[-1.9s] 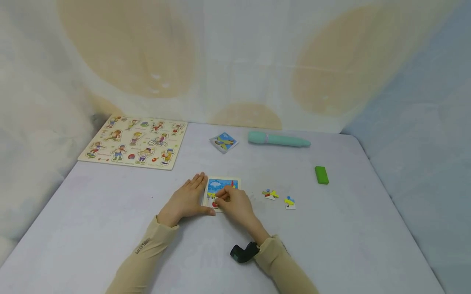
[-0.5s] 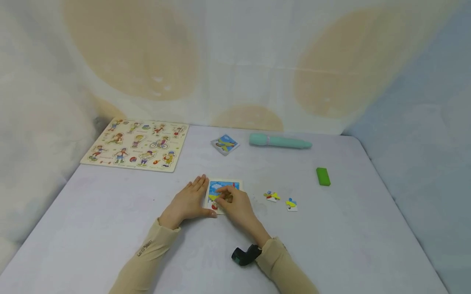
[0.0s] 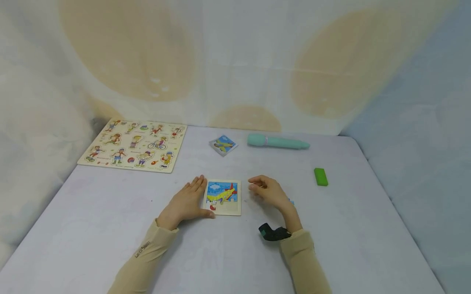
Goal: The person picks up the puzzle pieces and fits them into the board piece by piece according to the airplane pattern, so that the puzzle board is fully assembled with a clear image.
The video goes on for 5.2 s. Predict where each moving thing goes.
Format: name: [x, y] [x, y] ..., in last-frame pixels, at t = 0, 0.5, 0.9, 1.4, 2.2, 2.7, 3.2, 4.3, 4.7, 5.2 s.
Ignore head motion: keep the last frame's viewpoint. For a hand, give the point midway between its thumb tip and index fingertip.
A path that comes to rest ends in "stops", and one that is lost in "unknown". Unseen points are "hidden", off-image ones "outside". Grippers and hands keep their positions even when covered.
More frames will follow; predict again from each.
yellow, red and blue puzzle piece: [270, 196] [270, 196] [269, 197] [263, 198] [263, 198] [264, 196] [263, 196] [233, 194] [223, 199] [221, 203]
right hand: [250, 184] [275, 192] [272, 194] [268, 195] [266, 196] [267, 196] [268, 196] [238, 192] [229, 197] [227, 203]

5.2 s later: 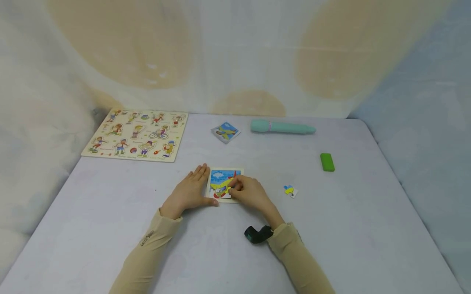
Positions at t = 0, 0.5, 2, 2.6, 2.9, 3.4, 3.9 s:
right hand: [230, 190] [228, 191] [254, 174] [295, 185] [292, 189] [291, 192] [287, 189]

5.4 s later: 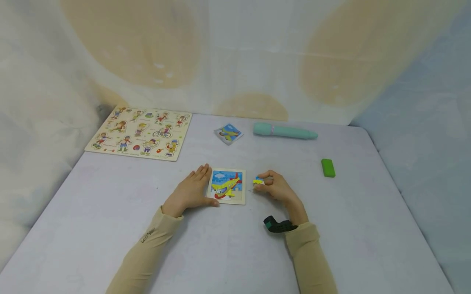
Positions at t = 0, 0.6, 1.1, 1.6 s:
blue, yellow and white puzzle piece: [259, 181] [248, 186] [238, 192] [237, 195]
right hand: [258, 182] [252, 182] [238, 186] [239, 190]

